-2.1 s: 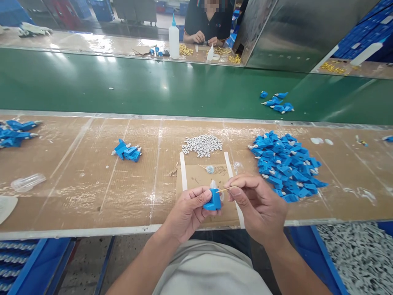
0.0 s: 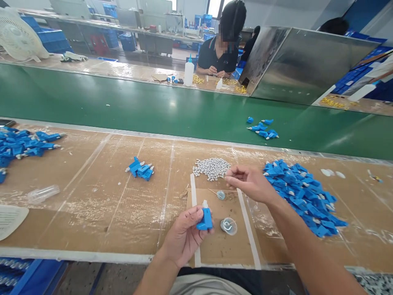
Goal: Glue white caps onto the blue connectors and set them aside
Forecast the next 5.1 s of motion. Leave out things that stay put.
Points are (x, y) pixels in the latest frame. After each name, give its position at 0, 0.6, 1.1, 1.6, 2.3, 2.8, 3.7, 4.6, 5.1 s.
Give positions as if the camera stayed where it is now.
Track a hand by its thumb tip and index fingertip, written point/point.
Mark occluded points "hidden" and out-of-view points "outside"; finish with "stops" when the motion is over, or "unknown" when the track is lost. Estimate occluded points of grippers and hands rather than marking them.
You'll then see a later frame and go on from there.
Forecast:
blue connector with white tip: (205, 219) (201, 213) (195, 214) (197, 214) (232, 212) (235, 212) (233, 211) hidden hidden
small white cap: hidden hidden hidden (228, 172) (240, 201) (239, 202) (239, 201) hidden hidden
left hand: (203, 212)/(207, 211) (198, 207)/(203, 206) (193, 207)/(197, 206) (195, 207)/(198, 206) (228, 205)/(234, 200) (234, 204)/(238, 200) (238, 205)/(240, 213) (117, 157)/(115, 156) (195, 209)/(189, 194)
right hand: (225, 179)/(226, 182) (238, 180)/(235, 180) unknown

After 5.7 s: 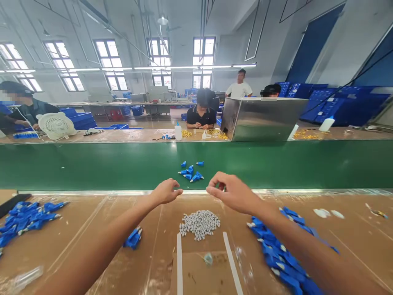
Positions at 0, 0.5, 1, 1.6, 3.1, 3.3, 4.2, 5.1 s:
blue connector with white tip: hidden hidden hidden hidden outside outside outside (180, 284)
bunch of blue connectors: (191, 172) (187, 171) (188, 173) (230, 193) (266, 209) (278, 217) hidden hidden
left hand: (183, 193)/(180, 189) (187, 180)/(185, 162) (186, 164)/(183, 162) (228, 176)/(225, 175) (276, 193)/(272, 189) (295, 204)/(292, 199) outside (180, 281)/(181, 263)
right hand: (210, 192)/(213, 194) (188, 182)/(190, 160) (186, 161)/(186, 159) (223, 180)/(222, 180) (385, 291)/(378, 285) outside outside (222, 236)/(221, 238)

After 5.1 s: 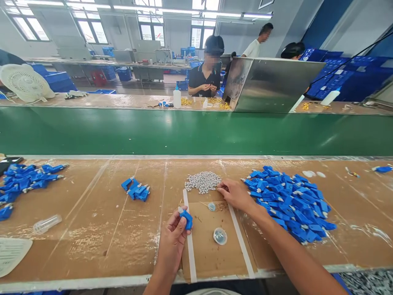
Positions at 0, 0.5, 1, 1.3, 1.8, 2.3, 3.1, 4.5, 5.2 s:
blue connector with white tip: (186, 220) (187, 214) (187, 216) (189, 217) (219, 231) (223, 233) (219, 233) (197, 231) (211, 211)
thin wooden glue stick: hidden (230, 223) (228, 230) (224, 234) (243, 222) (233, 221) (231, 220) hidden hidden
small white cap: hidden hidden hidden hidden hidden hidden hidden (216, 185) (229, 199)
left hand: (187, 217)/(185, 207) (186, 214)/(187, 204) (187, 216)/(187, 207) (187, 215)/(188, 207) (217, 224)/(225, 225) (220, 225)/(229, 232) (217, 225)/(225, 228) (194, 224)/(198, 222) (208, 203)/(214, 203)
right hand: (220, 187)/(219, 190) (229, 226)/(228, 224) (225, 228)/(227, 234) (225, 235)/(225, 239) (250, 218)/(250, 218) (240, 218)/(241, 220) (239, 220)/(238, 221) (218, 188)/(217, 190) (230, 199)/(229, 201)

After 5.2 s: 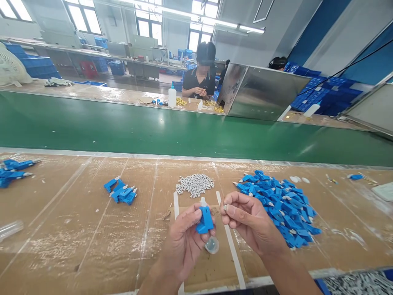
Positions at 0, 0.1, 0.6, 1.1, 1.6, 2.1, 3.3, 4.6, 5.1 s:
blue connector with white tip: (205, 220) (209, 223) (210, 225) (209, 224) (210, 226) (207, 225) (213, 232) (99, 198) (114, 200)
small white cap: (225, 207) (223, 211) (214, 216) (211, 216) (211, 218) (210, 218) hidden hidden hidden
left hand: (201, 211)/(209, 210) (205, 214)/(212, 212) (207, 218)/(213, 214) (207, 219)/(214, 212) (208, 219)/(216, 213) (207, 221)/(212, 213) (213, 230)/(222, 227) (109, 191)/(118, 191) (174, 204)/(169, 196)
right hand: (226, 207)/(225, 208) (225, 211)/(223, 214) (215, 216)/(213, 221) (214, 216)/(213, 220) (213, 218)/(213, 221) (211, 220)/(211, 223) (218, 227)/(211, 215) (254, 211)/(248, 209) (253, 163)/(255, 164)

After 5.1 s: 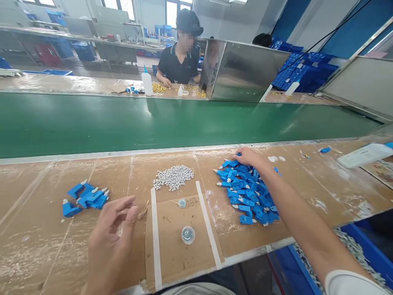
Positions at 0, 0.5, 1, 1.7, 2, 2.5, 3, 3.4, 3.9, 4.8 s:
blue connector with white tip: (239, 155) (213, 202) (184, 223) (163, 227) (171, 233) (182, 244) (180, 245) (175, 245) (161, 241) (164, 239)
thin wooden glue stick: hidden hidden hidden (191, 239) (199, 231) (189, 233) (185, 235) (189, 233) (190, 194) (184, 205)
left hand: (136, 211)/(134, 201) (208, 216)/(204, 193) (182, 224)/(191, 218) (162, 226)/(167, 222) (167, 228)/(176, 227) (178, 235)/(187, 239) (178, 236)/(187, 242) (172, 236)/(180, 240) (156, 235)/(164, 235) (160, 232)/(167, 231)
right hand: (230, 150)/(233, 151) (220, 202)/(211, 192) (199, 234)/(198, 210) (192, 238)/(187, 239) (202, 228)/(201, 230) (199, 229)/(196, 231) (194, 235)/(188, 238) (198, 230)/(195, 233) (187, 197)/(187, 199) (188, 202)/(188, 202)

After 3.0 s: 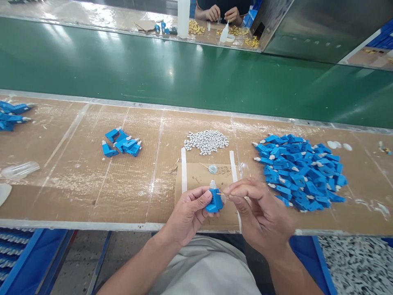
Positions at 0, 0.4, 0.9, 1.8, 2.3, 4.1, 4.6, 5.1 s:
blue connector with white tip: (214, 201) (208, 199) (191, 192) (195, 191) (216, 199) (232, 219) (222, 227) (218, 230)
thin wooden glue stick: (225, 193) (228, 192) (223, 157) (222, 164) hidden hidden hidden hidden
small white cap: hidden hidden hidden (228, 166) (247, 189) hidden hidden hidden
left hand: (214, 192)/(221, 199) (206, 191)/(212, 196) (187, 186)/(194, 188) (192, 184)/(197, 185) (213, 189)/(220, 196) (232, 208)/(242, 216) (214, 217)/(223, 225) (216, 227)/(223, 227)
right hand: (235, 195)/(231, 197) (239, 192)/(237, 194) (220, 159)/(218, 161) (230, 162)/(226, 163) (250, 186)/(244, 190) (256, 224)/(250, 226) unknown

